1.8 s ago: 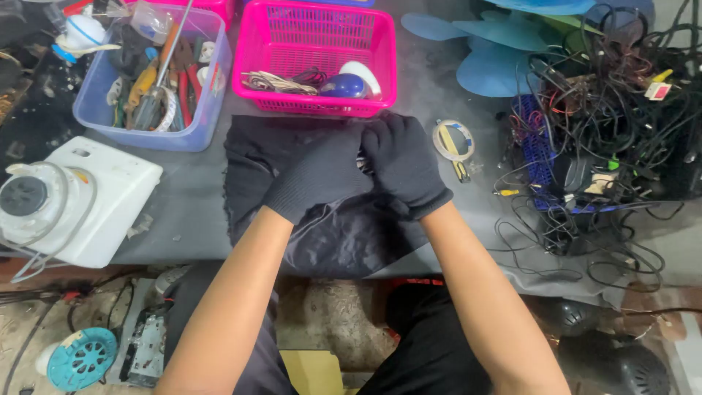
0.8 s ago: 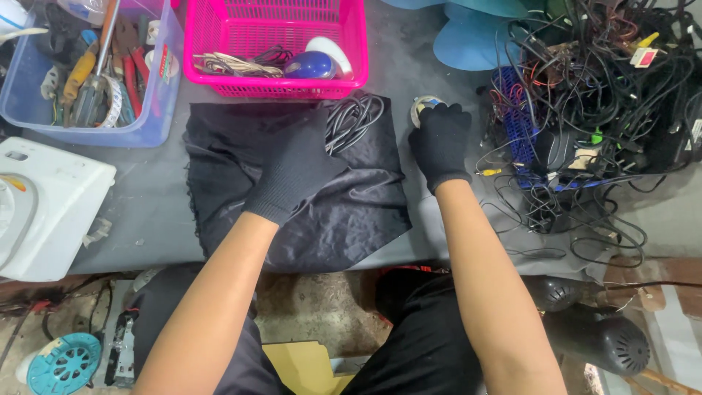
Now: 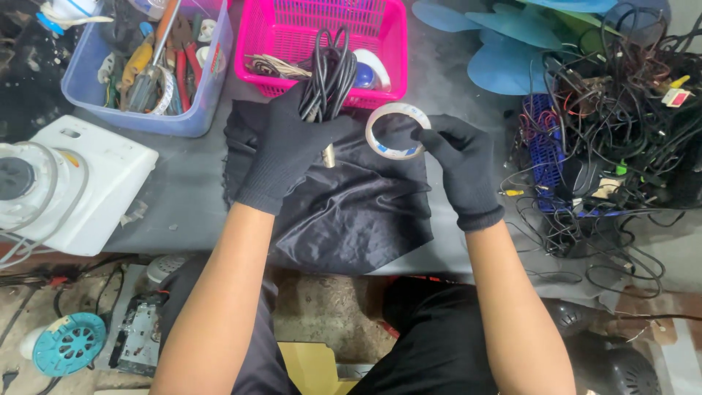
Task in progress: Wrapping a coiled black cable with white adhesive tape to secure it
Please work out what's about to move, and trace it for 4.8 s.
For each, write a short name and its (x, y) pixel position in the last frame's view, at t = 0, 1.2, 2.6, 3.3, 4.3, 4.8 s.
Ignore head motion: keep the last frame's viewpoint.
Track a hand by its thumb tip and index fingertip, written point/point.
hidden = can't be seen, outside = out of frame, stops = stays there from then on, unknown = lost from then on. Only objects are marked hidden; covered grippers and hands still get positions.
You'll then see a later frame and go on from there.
coiled black cable: (327, 83) (318, 83) (352, 99) (365, 118) (363, 120) (368, 129)
roll of white adhesive tape: (397, 131) (373, 123) (364, 144) hidden (368, 154) hidden
left hand: (353, 119)/(337, 100) (352, 102)/(326, 107) (363, 142)/(358, 99) (382, 153)/(373, 124) (378, 155)/(372, 120) (385, 166)/(376, 137)
right hand: (418, 124)/(419, 123) (404, 112)/(397, 116) (377, 135)/(391, 112) (378, 129)/(394, 131) (376, 142)/(389, 134) (369, 143)/(394, 138)

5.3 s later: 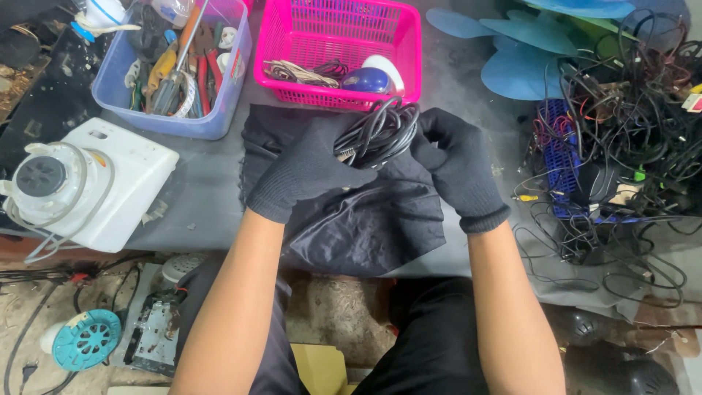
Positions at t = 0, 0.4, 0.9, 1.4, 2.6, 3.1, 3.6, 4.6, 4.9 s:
coiled black cable: (380, 133) (376, 134) (373, 123) (348, 105) (389, 110) (395, 109) (391, 111) (371, 109) (383, 112)
roll of white adhesive tape: hidden hidden (385, 168) (393, 153) hidden (387, 172) (389, 171) (390, 155) (386, 163)
left hand: (386, 172)/(385, 133) (379, 164)/(382, 137) (373, 173)/(380, 137) (363, 141)/(347, 108) (354, 112)/(360, 116) (373, 114)/(365, 113) (356, 118)/(361, 119) (361, 138)/(354, 113) (349, 113)/(355, 118)
right hand: (405, 135)/(412, 141) (402, 134)/(408, 140) (407, 127)/(403, 137) (412, 123)/(408, 130) (387, 127)/(384, 135) (392, 121)/(385, 132) (391, 151)/(396, 133) (381, 154)/(404, 123) (375, 165)/(402, 130)

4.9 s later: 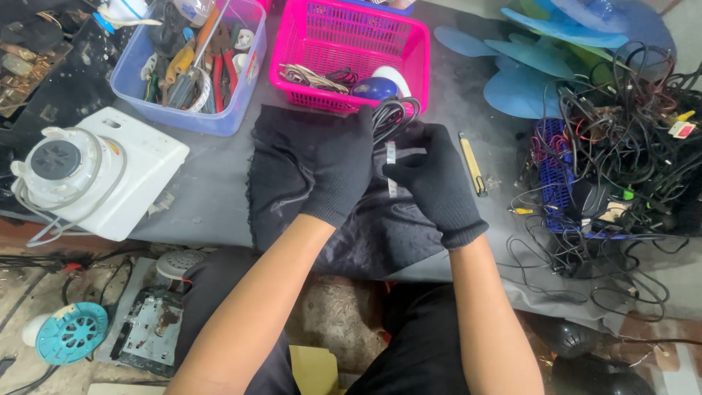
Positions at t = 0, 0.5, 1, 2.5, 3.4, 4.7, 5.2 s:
coiled black cable: (391, 120) (394, 123) (397, 123) (400, 125) (386, 111) (380, 108) (383, 113)
roll of white adhesive tape: (392, 168) (392, 167) (389, 171) (394, 180) (395, 148) (407, 151) (412, 153)
left hand: (358, 118)/(364, 124) (362, 125)/(367, 125) (364, 126)/(369, 127) (394, 157)/(393, 102) (379, 128)/(371, 93) (386, 120)/(374, 101) (389, 118)/(385, 112)
right hand: (381, 169)/(409, 138) (390, 156)/(410, 142) (386, 141)/(406, 145) (391, 140)/(412, 148) (382, 147)/(400, 130) (389, 147)/(399, 157) (392, 144)/(403, 146)

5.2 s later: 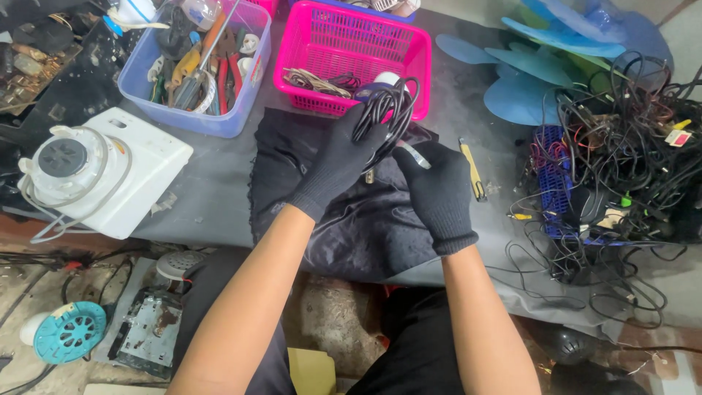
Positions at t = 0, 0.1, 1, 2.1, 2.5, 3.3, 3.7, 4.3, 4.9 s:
coiled black cable: (386, 117) (387, 119) (399, 130) (419, 162) (425, 169) (414, 172) (392, 161) (382, 161) (384, 162)
roll of white adhesive tape: (414, 157) (414, 158) (414, 160) (403, 186) (408, 137) (409, 123) (406, 124) (405, 129) (410, 126)
left hand: (392, 123)/(388, 116) (388, 124)/(384, 116) (405, 151)/(409, 114) (407, 181)/(410, 149) (415, 188)/(413, 155) (414, 192)/(396, 151) (420, 171)/(389, 146) (386, 148)/(372, 138) (390, 147)/(375, 135)
right hand: (394, 148)/(405, 151) (395, 150)/(406, 152) (401, 163)/(409, 162) (407, 167)/(427, 133) (425, 134)/(418, 138) (402, 105)/(403, 111) (410, 113)/(411, 119) (417, 120)/(414, 126) (426, 118)/(422, 121)

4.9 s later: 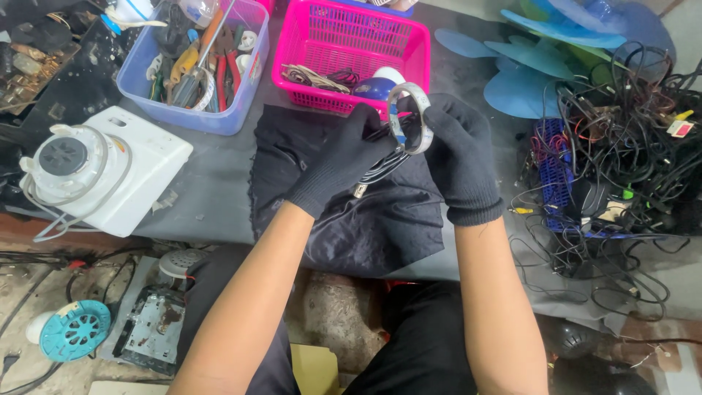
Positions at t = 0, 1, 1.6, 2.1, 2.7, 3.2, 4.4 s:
coiled black cable: (384, 156) (379, 128) (379, 121) (385, 116) (388, 112) (391, 113) (405, 168)
roll of white adhesive tape: (410, 118) (409, 136) (412, 150) (414, 144) (412, 144) (400, 141) (404, 116)
left hand: (390, 141)/(374, 128) (377, 113)/(366, 108) (365, 100)/(355, 118) (382, 122)/(369, 102) (385, 119)/(373, 91) (382, 122)/(378, 93) (390, 175)/(396, 144)
right hand: (426, 111)/(422, 114) (418, 125)/(414, 131) (415, 139)/(416, 147) (412, 138)/(413, 144) (411, 139)/(413, 148) (394, 146)/(400, 151) (408, 111)/(403, 109)

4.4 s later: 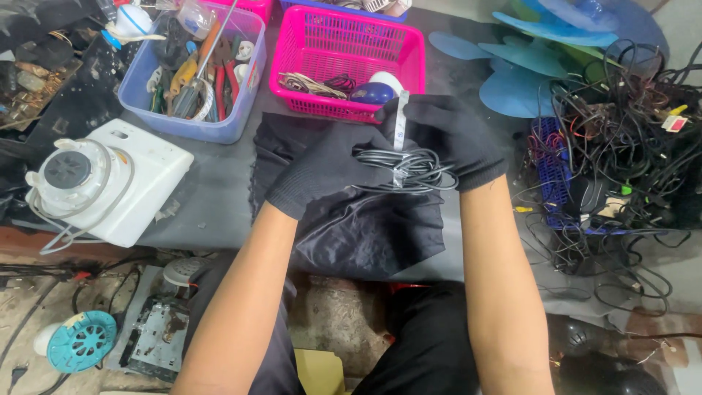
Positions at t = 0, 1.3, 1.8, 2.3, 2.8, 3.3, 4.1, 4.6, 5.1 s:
coiled black cable: (403, 171) (378, 146) (370, 131) (380, 120) (380, 118) (380, 116) (383, 120) (383, 123) (380, 146)
roll of white adhesive tape: (400, 121) (398, 111) (398, 138) (404, 154) (403, 153) (403, 156) (389, 159) (378, 165) (382, 190)
left hand: (388, 179)/(393, 149) (384, 140)/(358, 95) (375, 129)/(372, 100) (370, 121)/(377, 100) (365, 120)/(370, 104) (366, 115)/(374, 98) (367, 124)/(357, 90) (370, 128)/(357, 98) (380, 146)/(377, 120)
right hand: (403, 116)/(399, 114) (383, 123)/(384, 128) (387, 150)/(389, 158) (395, 143)/(391, 160) (391, 138)/(387, 166) (388, 133)/(383, 166) (381, 134)/(381, 147) (403, 126)/(442, 89) (393, 142)/(391, 122)

